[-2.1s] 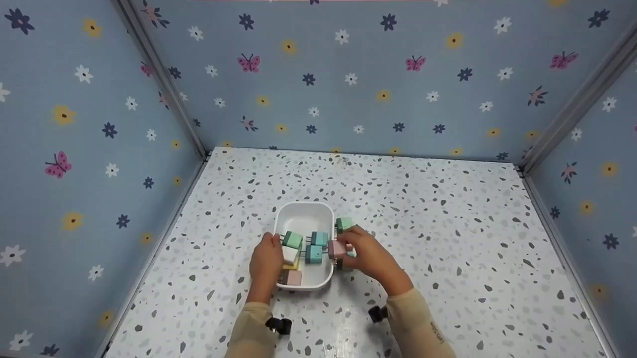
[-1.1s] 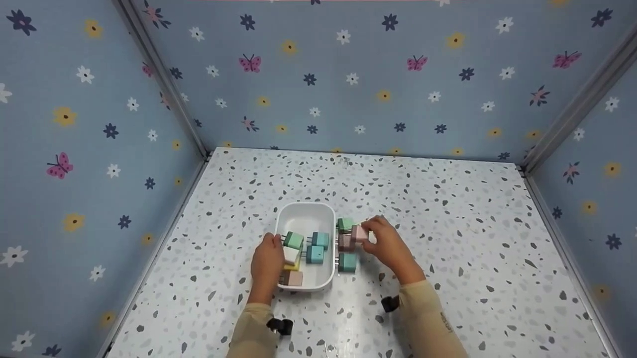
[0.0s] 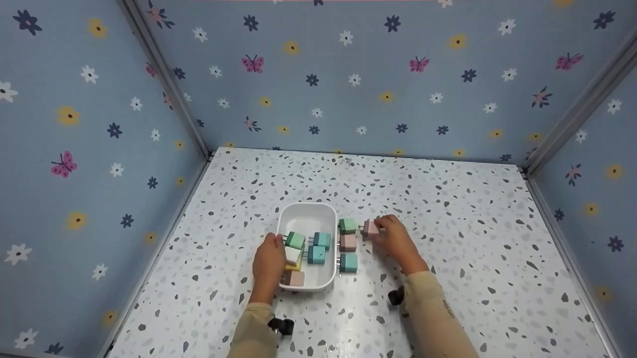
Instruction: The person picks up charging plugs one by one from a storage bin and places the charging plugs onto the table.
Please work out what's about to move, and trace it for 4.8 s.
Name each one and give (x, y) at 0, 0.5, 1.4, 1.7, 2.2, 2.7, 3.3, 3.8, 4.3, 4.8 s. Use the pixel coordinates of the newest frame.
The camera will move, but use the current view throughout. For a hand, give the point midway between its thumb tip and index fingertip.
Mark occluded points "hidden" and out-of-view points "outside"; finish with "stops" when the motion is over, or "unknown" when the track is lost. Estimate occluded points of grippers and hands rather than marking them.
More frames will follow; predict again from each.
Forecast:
right hand: (364, 224) (366, 221) (367, 217) (368, 218) (368, 220) (353, 219) (335, 224) (319, 231) (302, 245) (290, 252)

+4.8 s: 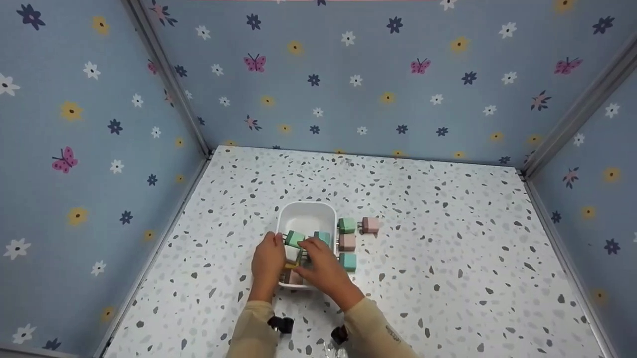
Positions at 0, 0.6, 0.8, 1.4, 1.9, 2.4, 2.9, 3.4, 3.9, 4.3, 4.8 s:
white charging plug: (292, 254) (290, 253) (291, 253) (291, 253) (290, 254) (289, 254) (295, 254) (302, 252) (309, 250) (316, 249) (332, 244)
right hand: (290, 250) (283, 249) (284, 249) (284, 249) (284, 249) (286, 247) (292, 246) (298, 244) (305, 242) (312, 242) (329, 236)

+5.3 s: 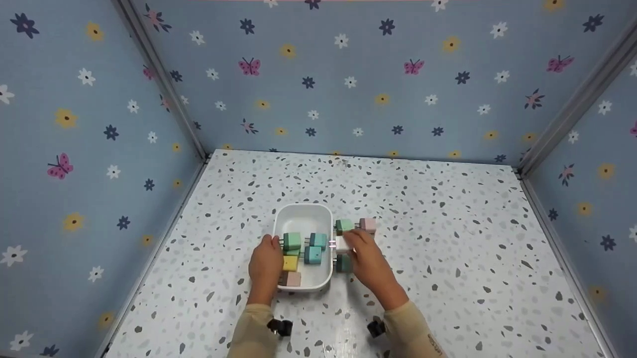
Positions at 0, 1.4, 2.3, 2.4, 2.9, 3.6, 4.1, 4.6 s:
white charging plug: (342, 244) (366, 241) stops
right hand: (339, 237) (362, 234) (360, 235) (360, 235) (360, 235) (358, 234) (338, 234) (321, 242)

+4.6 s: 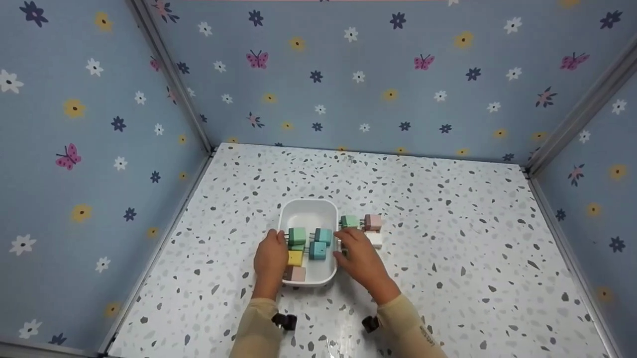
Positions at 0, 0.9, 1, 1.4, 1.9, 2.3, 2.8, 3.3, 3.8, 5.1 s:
right hand: (327, 238) (307, 247) stops

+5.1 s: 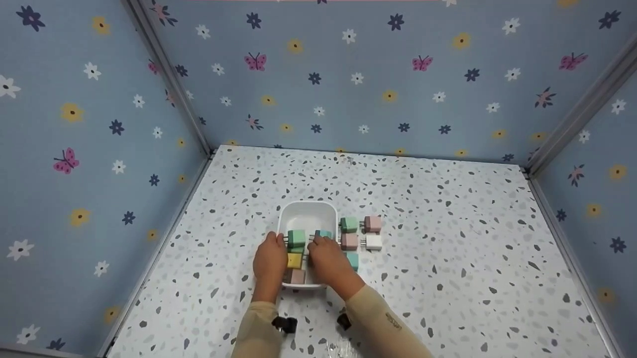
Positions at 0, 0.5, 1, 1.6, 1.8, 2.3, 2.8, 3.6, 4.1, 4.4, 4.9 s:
teal charging plug: (310, 259) (310, 259) (312, 258) (315, 259) (315, 258) (321, 254) (343, 252) (370, 256) stops
right hand: (305, 248) (305, 251) (307, 252) (311, 250) (310, 249) (317, 249) (337, 245) (366, 248) stops

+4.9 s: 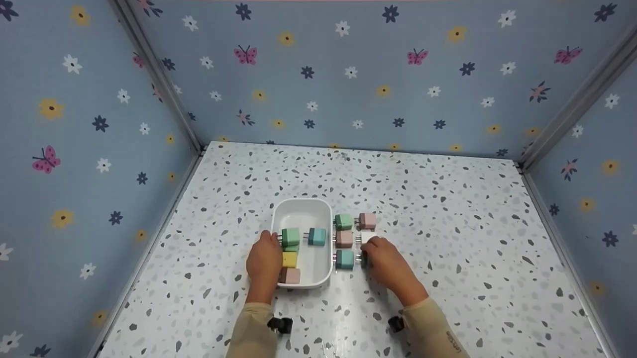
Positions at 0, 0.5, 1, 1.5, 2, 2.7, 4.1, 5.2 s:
right hand: (358, 249) (357, 251) (350, 241) (326, 235) (310, 235) (302, 228) (303, 228) (309, 225)

